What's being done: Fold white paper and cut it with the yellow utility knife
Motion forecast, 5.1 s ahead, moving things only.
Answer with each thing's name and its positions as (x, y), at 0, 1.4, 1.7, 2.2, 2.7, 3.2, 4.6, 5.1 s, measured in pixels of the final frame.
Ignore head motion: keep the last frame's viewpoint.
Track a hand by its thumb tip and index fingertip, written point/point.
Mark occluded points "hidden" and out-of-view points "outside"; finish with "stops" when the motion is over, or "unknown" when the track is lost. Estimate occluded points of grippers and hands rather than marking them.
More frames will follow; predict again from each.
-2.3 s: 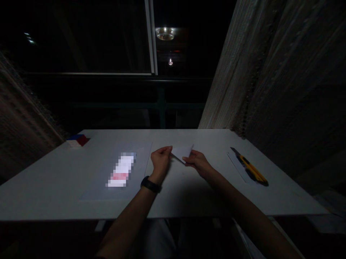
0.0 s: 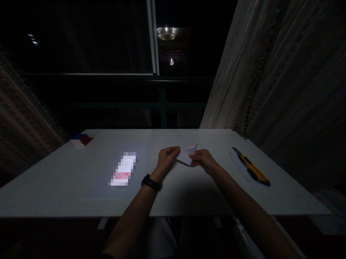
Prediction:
right hand: (188, 155)/(194, 159) (189, 156)/(194, 159) (189, 154)/(194, 157) (190, 153)/(194, 156) (191, 151)/(195, 154) (191, 150)/(195, 153) (193, 149)/(197, 151) (195, 149)/(197, 149)

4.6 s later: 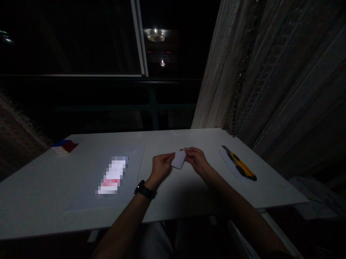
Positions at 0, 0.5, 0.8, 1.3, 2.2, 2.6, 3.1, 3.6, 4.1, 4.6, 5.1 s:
folded white paper: (178, 160) (179, 160) (180, 161) (179, 158) (176, 162) (176, 178) (178, 164) (183, 172) (190, 167) (195, 163) (185, 168)
left hand: (174, 156)/(176, 154) (174, 156)/(176, 153) (175, 157)/(177, 154) (174, 155)/(174, 153) (176, 156)/(176, 154) (180, 162)/(174, 164) (169, 153)/(169, 154) (179, 167)/(177, 166) (180, 168)/(179, 170) (175, 161)/(176, 163) (181, 165)/(177, 167)
right hand: (184, 150)/(188, 152) (186, 150)/(188, 150) (186, 150)/(190, 151) (189, 144)/(188, 149) (179, 157)/(185, 161) (176, 171)/(183, 171) (178, 154)/(182, 160) (178, 161)/(184, 164) (184, 156)/(190, 159) (190, 151)/(196, 155) (183, 153)/(188, 158)

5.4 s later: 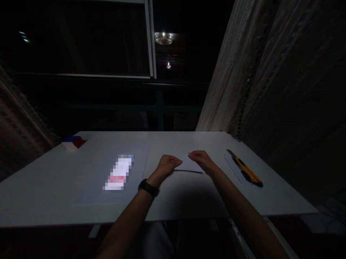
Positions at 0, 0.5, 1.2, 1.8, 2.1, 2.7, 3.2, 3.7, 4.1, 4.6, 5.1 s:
folded white paper: (188, 165) (179, 168) (180, 160) (182, 154) (182, 154) (174, 153) (175, 154) (176, 157) (179, 153) (179, 153) (183, 152)
left hand: (184, 161)/(181, 164) (181, 158)/(180, 159) (175, 152)/(174, 155) (183, 162)/(179, 148) (183, 159)/(181, 150) (168, 147)/(176, 152) (170, 148)/(178, 152) (172, 148)/(179, 152) (174, 150)/(179, 153) (175, 152)/(178, 152) (175, 157)/(176, 151)
right hand: (189, 155)/(192, 160) (182, 164)/(187, 169) (189, 152)/(187, 156) (191, 148)/(189, 156) (190, 153)/(188, 153) (179, 165)/(180, 155) (178, 168)/(179, 154) (179, 165)/(180, 157) (180, 162)/(181, 157) (183, 157)/(183, 157) (194, 146)/(190, 150)

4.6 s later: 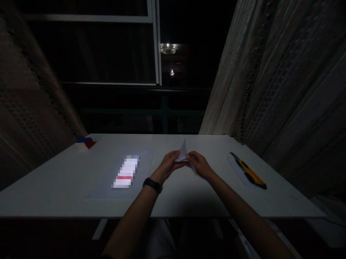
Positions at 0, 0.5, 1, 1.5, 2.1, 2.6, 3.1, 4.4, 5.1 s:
folded white paper: (183, 153) (186, 153) (183, 157) (186, 157) (185, 157) (186, 161) (187, 164) (184, 160) (184, 152)
left hand: (179, 152)/(181, 153) (179, 158)/(180, 152) (182, 158)/(181, 153) (183, 164)/(182, 156) (182, 159)/(181, 154) (183, 162)/(182, 157) (183, 163)/(183, 158) (181, 154)/(176, 146) (179, 152)/(180, 148)
right hand: (187, 158)/(187, 158) (197, 147)/(193, 151) (186, 162)/(186, 154) (194, 150)/(193, 154) (193, 151)/(192, 156) (191, 162)/(188, 156) (193, 164)/(190, 160) (190, 157)/(186, 157) (185, 152)/(185, 152)

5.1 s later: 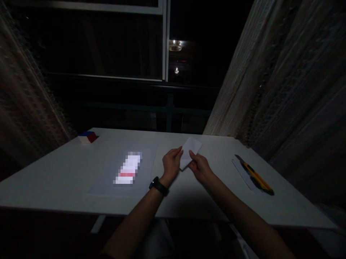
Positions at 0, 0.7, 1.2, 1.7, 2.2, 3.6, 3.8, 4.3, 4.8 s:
folded white paper: (189, 152) (189, 153) (190, 153) (188, 164) (188, 166) (197, 169) (197, 169) (196, 171) (193, 168)

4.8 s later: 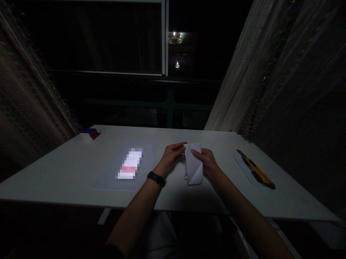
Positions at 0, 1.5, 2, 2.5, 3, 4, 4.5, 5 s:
folded white paper: (194, 163) (191, 163) (192, 164) (192, 164) (188, 161) (191, 147) stops
right hand: (192, 152)/(190, 152) (192, 151)/(191, 153) (195, 147)/(194, 154) (196, 145)/(195, 154) (192, 149)/(191, 156) stops

